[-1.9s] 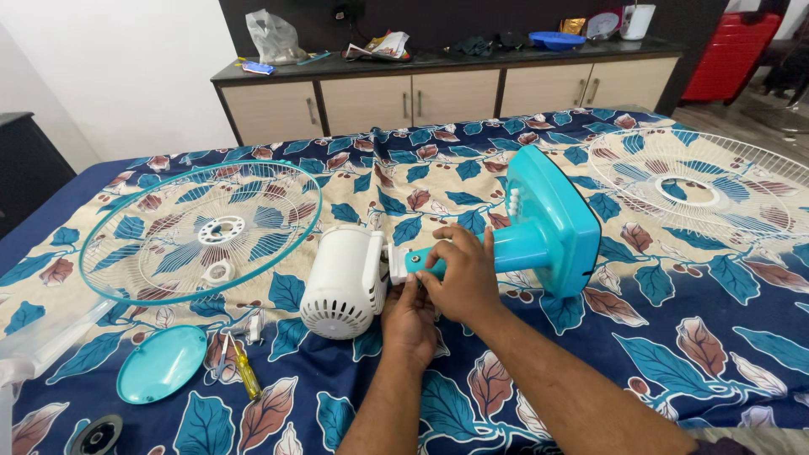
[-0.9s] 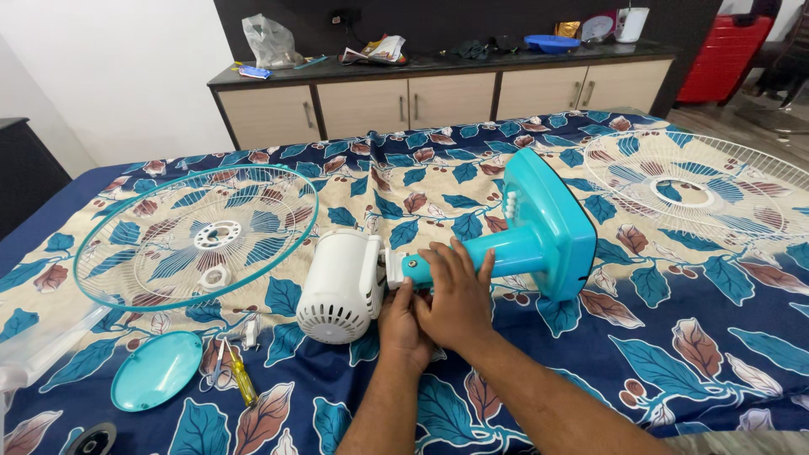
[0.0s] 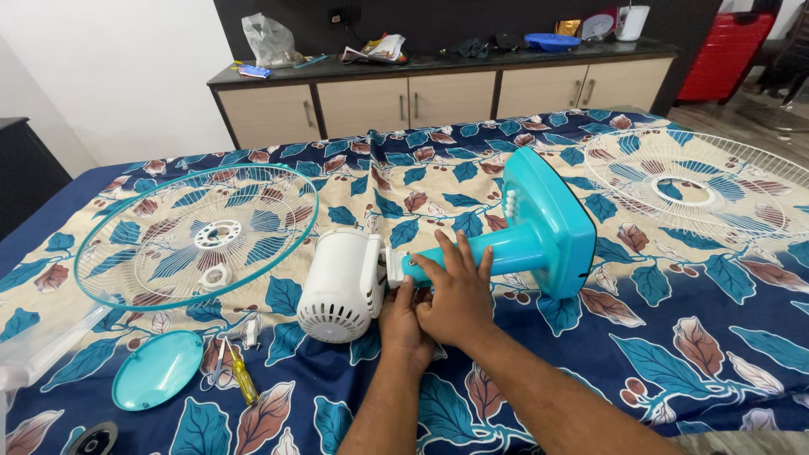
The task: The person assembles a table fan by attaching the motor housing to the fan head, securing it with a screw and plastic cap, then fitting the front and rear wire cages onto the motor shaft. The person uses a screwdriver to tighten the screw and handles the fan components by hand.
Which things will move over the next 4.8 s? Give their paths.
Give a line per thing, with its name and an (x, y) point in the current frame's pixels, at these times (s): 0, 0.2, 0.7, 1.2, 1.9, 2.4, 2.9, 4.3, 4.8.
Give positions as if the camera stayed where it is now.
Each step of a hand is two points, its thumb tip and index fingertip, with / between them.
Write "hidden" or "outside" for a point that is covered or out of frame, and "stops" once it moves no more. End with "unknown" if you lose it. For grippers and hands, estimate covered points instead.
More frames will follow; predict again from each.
teal table fan body with white motor: (483, 255) (482, 255) (483, 255) (484, 254) (480, 254) (483, 253) (483, 254) (469, 260) (464, 253)
left hand: (406, 279)/(414, 271) (407, 278)/(414, 268) (409, 279)/(413, 270) (409, 280)/(414, 271) (408, 281)/(412, 271) (409, 280)/(413, 272) (409, 281)/(413, 272) (347, 261)/(323, 286) (358, 279)/(311, 230)
right hand: (427, 300)/(419, 256) (424, 296)/(422, 250) (425, 298)/(420, 257) (426, 297)/(425, 263) (425, 300)/(421, 251) (429, 301)/(419, 271) (433, 300)/(417, 262) (533, 212)/(557, 214) (550, 213)/(564, 188)

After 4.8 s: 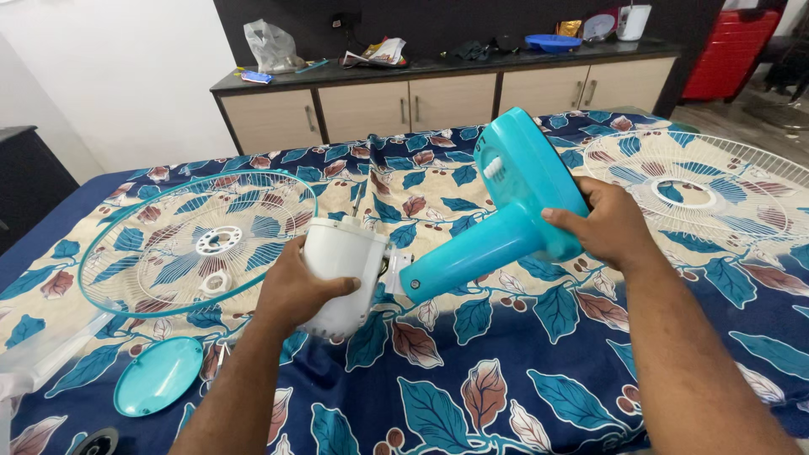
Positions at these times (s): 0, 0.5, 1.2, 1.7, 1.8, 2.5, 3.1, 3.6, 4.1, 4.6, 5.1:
teal table fan body with white motor: (461, 259) (469, 234) (471, 251) (479, 250) (477, 244) (474, 243) (469, 250) stops
yellow-handled screwdriver: (231, 353) (231, 353) (231, 353) (231, 353) (231, 353) (231, 353) (231, 353) (222, 409) (478, 395) (654, 253) (636, 267)
left hand: (356, 286)/(310, 237) (371, 291)/(313, 236) (366, 254)/(304, 244) (349, 295)/(313, 264) (341, 303)/(308, 262) (340, 320)/(319, 266) (213, 373)/(207, 362) (235, 396)/(241, 374) (465, 384)/(469, 369) (350, 309)/(354, 334) (349, 310)/(367, 343)
right hand: (547, 218)/(562, 192) (543, 255)/(572, 212) (557, 200)/(609, 172) (576, 250)/(598, 223) (584, 258)/(601, 230) (573, 293)/(600, 244) (478, 329)/(489, 325) (458, 357)/(470, 351) (458, 385)/(438, 349) (585, 270)/(632, 235) (565, 278)/(618, 257)

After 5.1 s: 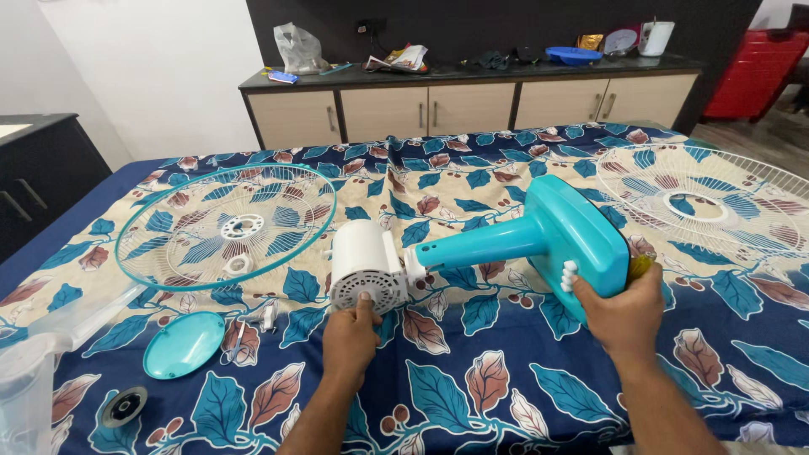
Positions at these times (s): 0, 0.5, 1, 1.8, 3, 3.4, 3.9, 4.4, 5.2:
yellow-handled screwdriver: (638, 265) (586, 284) (454, 197) (432, 203) (428, 199) (419, 203) (429, 201) (424, 205) (426, 210)
left hand: (365, 293)/(379, 326) (373, 285)/(358, 301) (424, 270)/(414, 223) (448, 281)/(442, 282) (441, 286)/(436, 262) stops
right hand: (571, 275)/(623, 258) (573, 285)/(564, 274) (441, 207)/(463, 169) (419, 216)/(432, 180) (423, 201)/(424, 176) (417, 205)/(410, 183) (416, 203)/(422, 183) stops

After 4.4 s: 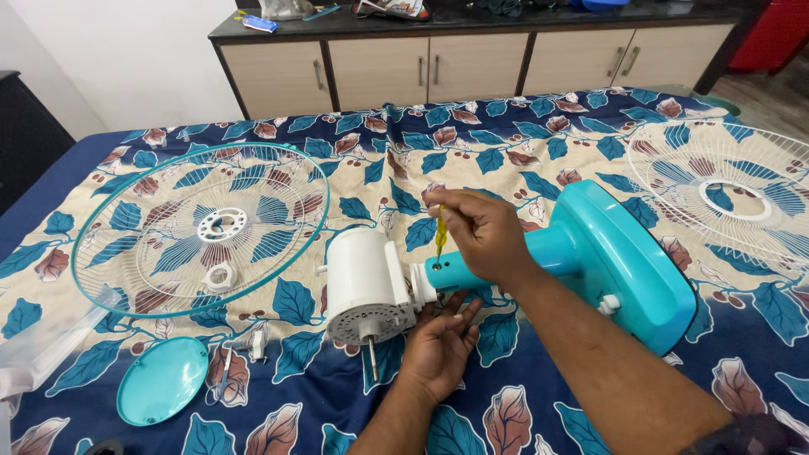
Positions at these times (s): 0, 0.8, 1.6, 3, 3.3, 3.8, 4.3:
left hand: (458, 319)/(445, 284) (458, 319)/(449, 282) (456, 320)/(448, 284) (457, 320)/(450, 285) (497, 362)/(489, 341) (446, 223)/(434, 205) (445, 232)/(436, 214)
right hand: (436, 218)/(432, 201) (434, 224)/(436, 203) (432, 228)/(427, 210) (434, 224)/(435, 209) (440, 226)/(434, 206) (434, 234)/(440, 214) (438, 249)/(434, 245)

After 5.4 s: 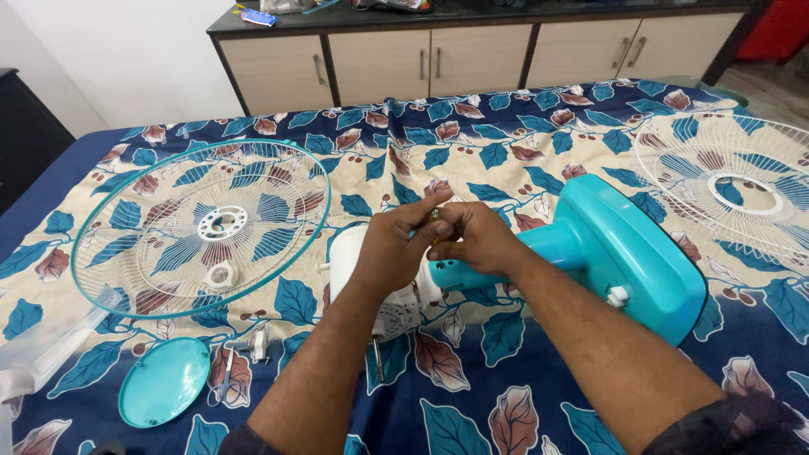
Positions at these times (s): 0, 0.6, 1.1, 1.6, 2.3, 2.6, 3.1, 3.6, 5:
teal table fan body with white motor: (511, 258) (511, 258) (511, 258) (511, 258) (511, 258) (511, 258) (511, 258) (511, 259) (495, 238)
yellow-handled screwdriver: (436, 224) (432, 227) (377, 208) (298, 359) (284, 375) (277, 367) stops
white plastic knob screw: (259, 344) (259, 344) (259, 344) (258, 347) (256, 351) (219, 329) (398, 285) (490, 214) (473, 264)
left hand: (444, 224)/(445, 193) (435, 221)/(433, 199) (357, 192)/(354, 186) (286, 327)/(269, 323) (260, 365)/(259, 349) (239, 342)/(222, 325) (394, 311)/(392, 281) (449, 305)/(433, 259) (455, 295)/(414, 266)
right hand: (429, 254)/(435, 241) (430, 253)/(423, 241) (431, 258)/(439, 222) (316, 395)/(322, 377) (309, 447)/(300, 407) (306, 443)/(301, 397) (408, 298)/(402, 294) (491, 224)/(500, 219) (474, 281)/(485, 255)

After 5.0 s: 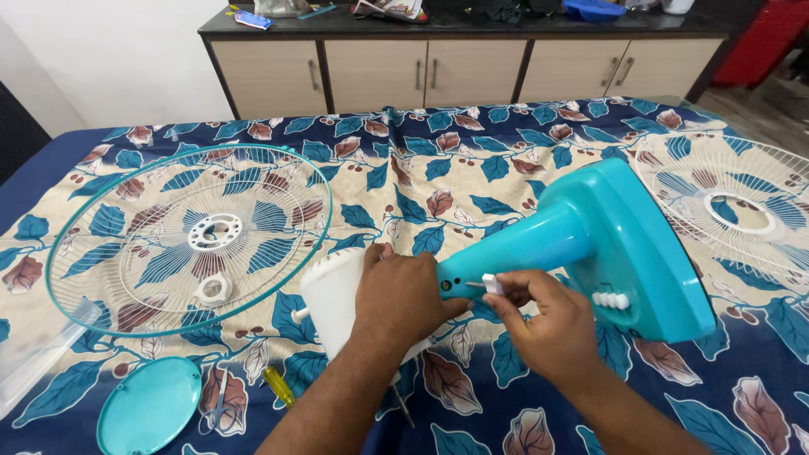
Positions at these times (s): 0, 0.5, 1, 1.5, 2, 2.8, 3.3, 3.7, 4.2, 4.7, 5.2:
white plastic knob screw: (489, 284) (452, 280) (450, 283) (457, 280) (459, 277) (456, 280) (458, 288) (461, 282) (460, 290) (457, 288) (463, 279)
right hand: (487, 301)/(498, 273) (462, 297)/(465, 280) (447, 293)/(459, 274) (461, 260)/(463, 247) (464, 253)/(479, 247) (451, 286)/(462, 269) (452, 301)/(449, 274) (454, 276)/(449, 260) (452, 276)/(459, 254) (453, 273)/(459, 254) (452, 282)/(458, 255)

